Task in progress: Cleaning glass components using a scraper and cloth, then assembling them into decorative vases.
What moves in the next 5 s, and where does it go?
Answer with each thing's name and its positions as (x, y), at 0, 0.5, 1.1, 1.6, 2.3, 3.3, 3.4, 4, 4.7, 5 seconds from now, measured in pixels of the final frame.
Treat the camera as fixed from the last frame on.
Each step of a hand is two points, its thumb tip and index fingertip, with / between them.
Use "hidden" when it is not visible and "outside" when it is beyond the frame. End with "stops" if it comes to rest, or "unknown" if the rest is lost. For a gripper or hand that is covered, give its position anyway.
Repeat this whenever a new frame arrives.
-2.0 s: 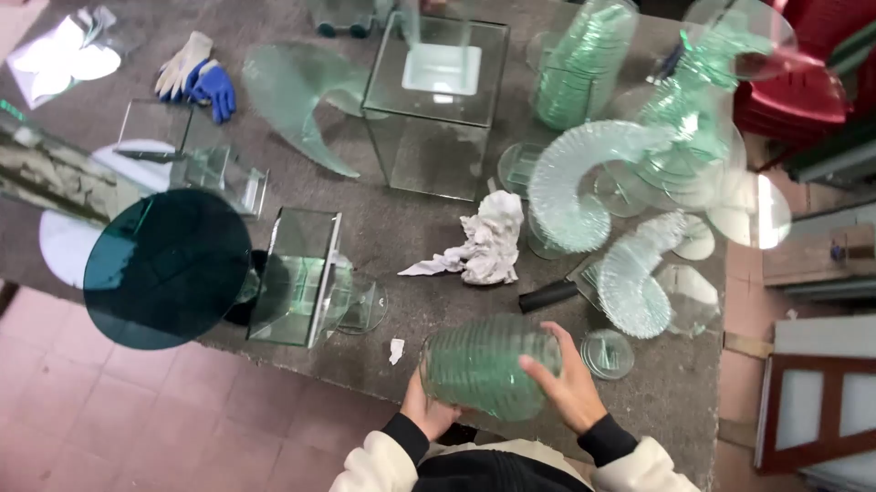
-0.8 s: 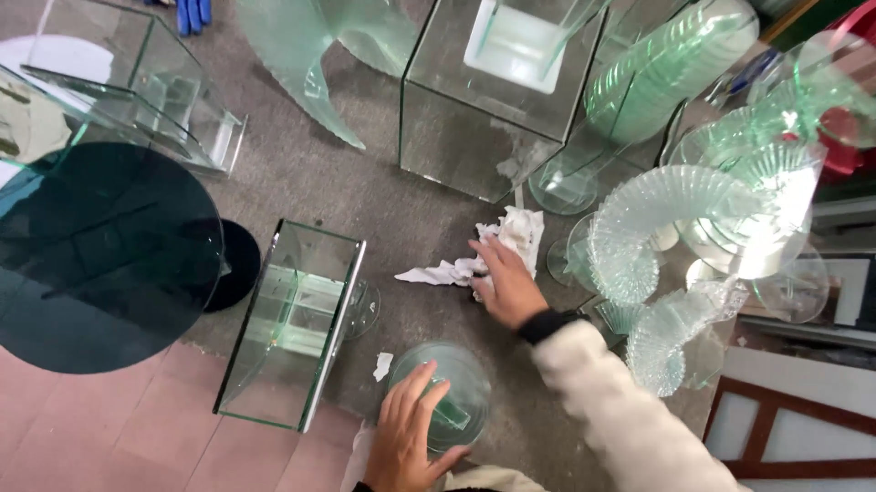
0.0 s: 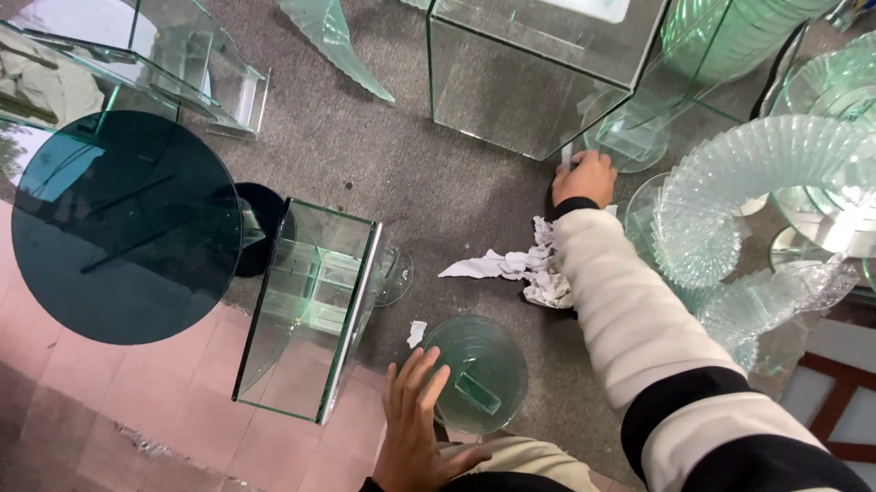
thin metal scraper blade: (565, 157) (570, 236) outside outside (503, 485) (463, 468) (460, 466) (458, 464) (481, 471) (524, 490)
left hand: (495, 449)/(447, 371) (474, 437)/(455, 385) (479, 396)/(461, 377) (462, 427)/(478, 359) (478, 429)/(487, 341) (460, 426)/(471, 342) (461, 426)/(471, 342) (461, 426)/(474, 343) (462, 423)/(477, 357) (465, 418)/(480, 375)
right hand: (566, 167)/(575, 164) (565, 176)/(582, 164) (550, 391)/(552, 396) (519, 456)/(500, 477) (533, 428)/(505, 431) (500, 405)/(499, 416) (497, 403)/(498, 416) (504, 410)/(498, 420) (515, 398)/(514, 400) (540, 411)/(530, 416)

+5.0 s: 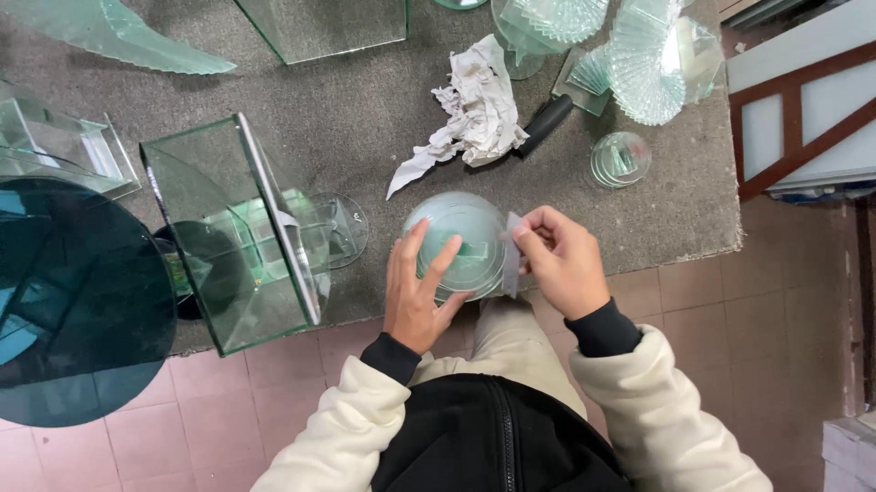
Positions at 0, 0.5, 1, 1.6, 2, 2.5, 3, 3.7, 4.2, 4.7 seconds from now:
thin metal scraper blade: (512, 254) (509, 258) (507, 249) (471, 206) (464, 216) (457, 220) (462, 224) (490, 199) (516, 213) (526, 212)
left hand: (473, 287)/(457, 238) (476, 285)/(475, 251) (500, 269)/(465, 245) (519, 244)/(433, 242) (514, 243)/(438, 244) (513, 242)/(437, 243) (511, 243)/(437, 243) (509, 244)/(466, 232) (480, 250)/(446, 234) (462, 227)/(459, 223)
right hand: (522, 230)/(518, 241) (502, 230)/(505, 245) (491, 223)/(493, 230) (458, 212)/(462, 208) (454, 219)/(455, 216) (453, 212)/(450, 210) (458, 217)/(456, 215) (467, 188)/(481, 189) (492, 199)/(502, 199) (504, 198)/(512, 198)

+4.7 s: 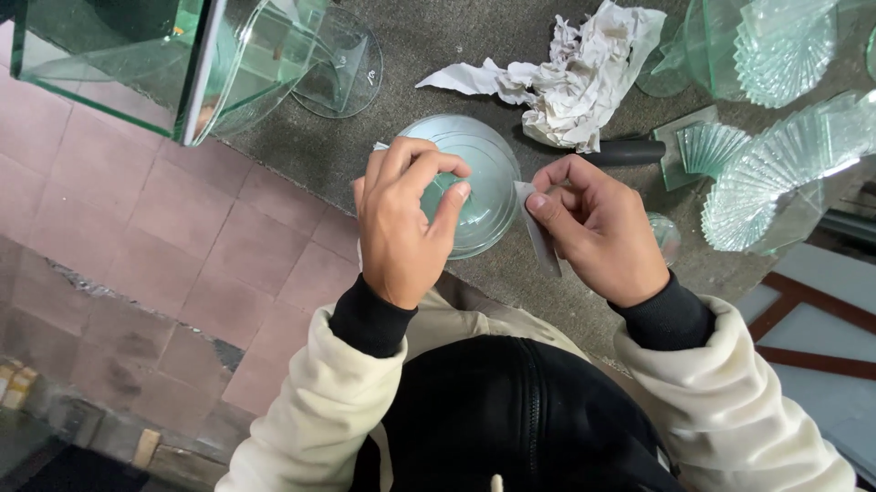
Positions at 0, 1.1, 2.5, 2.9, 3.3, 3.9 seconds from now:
ribbed green stacked-glass vase: (454, 186) (454, 186) (436, 189) (435, 190) (434, 187) (443, 201)
thin metal scraper blade: (538, 228) (526, 230) (498, 213) (501, 212) hidden hidden
left hand: (465, 187)/(465, 180) (444, 189)/(452, 162) (486, 234)/(435, 166) (486, 234)/(435, 165) (484, 230)/(437, 163) (475, 216)/(464, 173)
right hand: (531, 196)/(537, 203) (520, 207)/(524, 213) (470, 212)/(464, 191) (471, 214)/(468, 190) (470, 215)/(468, 188) (541, 228)/(557, 242)

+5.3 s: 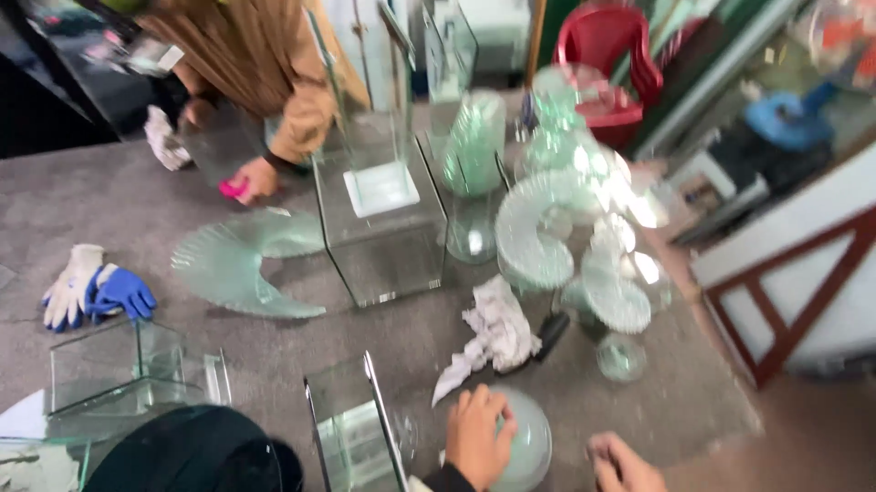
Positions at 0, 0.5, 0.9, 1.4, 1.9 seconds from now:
thin metal scraper blade: hidden (539, 462) (528, 449) (519, 442) (520, 440)
left hand: (510, 425)/(506, 423) (508, 437)/(508, 419) (501, 440)/(503, 413) (497, 443)/(496, 403) (497, 444)/(497, 402)
right hand: (598, 461)/(592, 457) (540, 445)/(541, 444) (532, 432)/(535, 435) (523, 428)/(527, 431) (524, 426)/(528, 429)

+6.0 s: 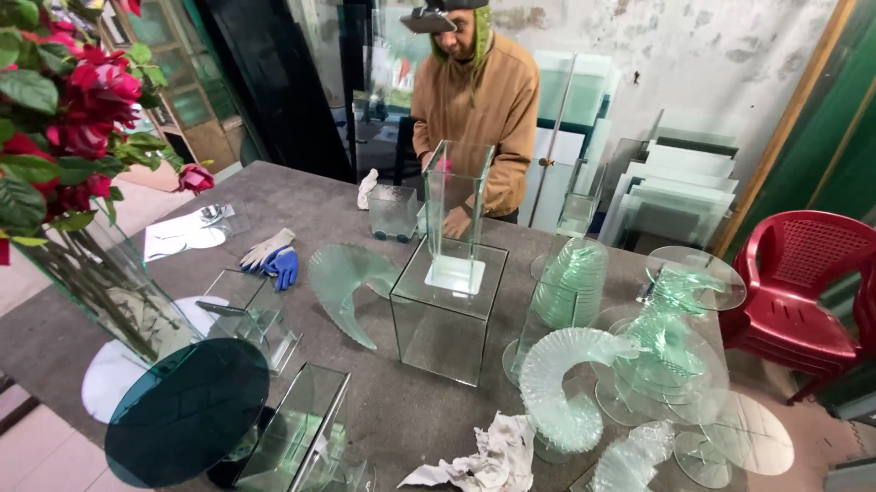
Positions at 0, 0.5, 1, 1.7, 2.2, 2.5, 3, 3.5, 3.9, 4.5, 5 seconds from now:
thin metal scraper blade: hidden hidden hidden outside outside (416, 482) (351, 464) (439, 474) outside outside outside

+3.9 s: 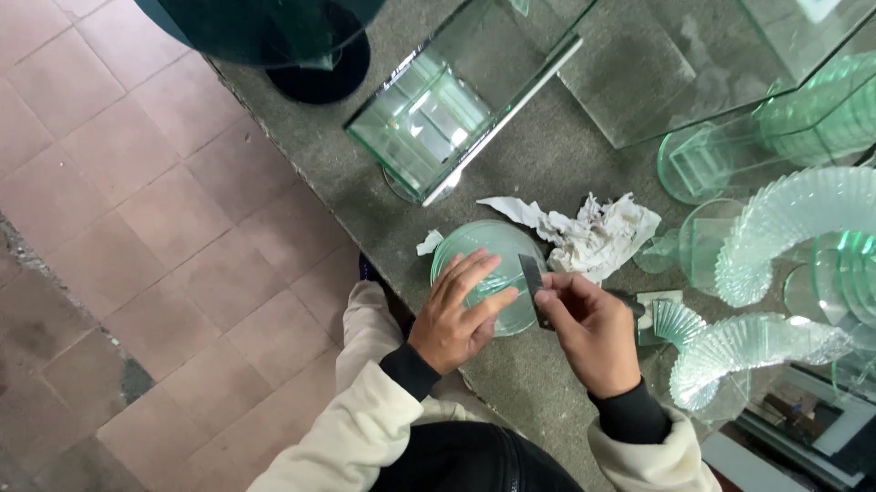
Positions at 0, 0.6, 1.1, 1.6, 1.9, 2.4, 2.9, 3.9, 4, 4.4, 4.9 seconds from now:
ribbed green stacked-glass vase: (489, 277) (493, 271) (493, 269) (496, 272) (502, 273) (510, 281) (506, 285) (511, 186) (512, 193) (507, 239) (501, 298)
thin metal scraper blade: (535, 290) (505, 275) (501, 277) (507, 269) (588, 256) (629, 317) (665, 341) hidden hidden hidden hidden
left hand: (495, 309)/(519, 291) (503, 305)/(480, 289) (503, 308)/(481, 287) (504, 311)/(482, 285) (504, 310)/(524, 282) (498, 308)/(502, 301) (494, 326)/(537, 251) (492, 163)/(516, 158) (493, 167)/(512, 169) unknown
right hand: (538, 296)/(536, 289) (516, 281)/(516, 274) (514, 285)/(516, 283) (522, 280)/(524, 275) (593, 273)/(602, 261) (635, 330)/(645, 317) (670, 354)/(674, 341) unknown

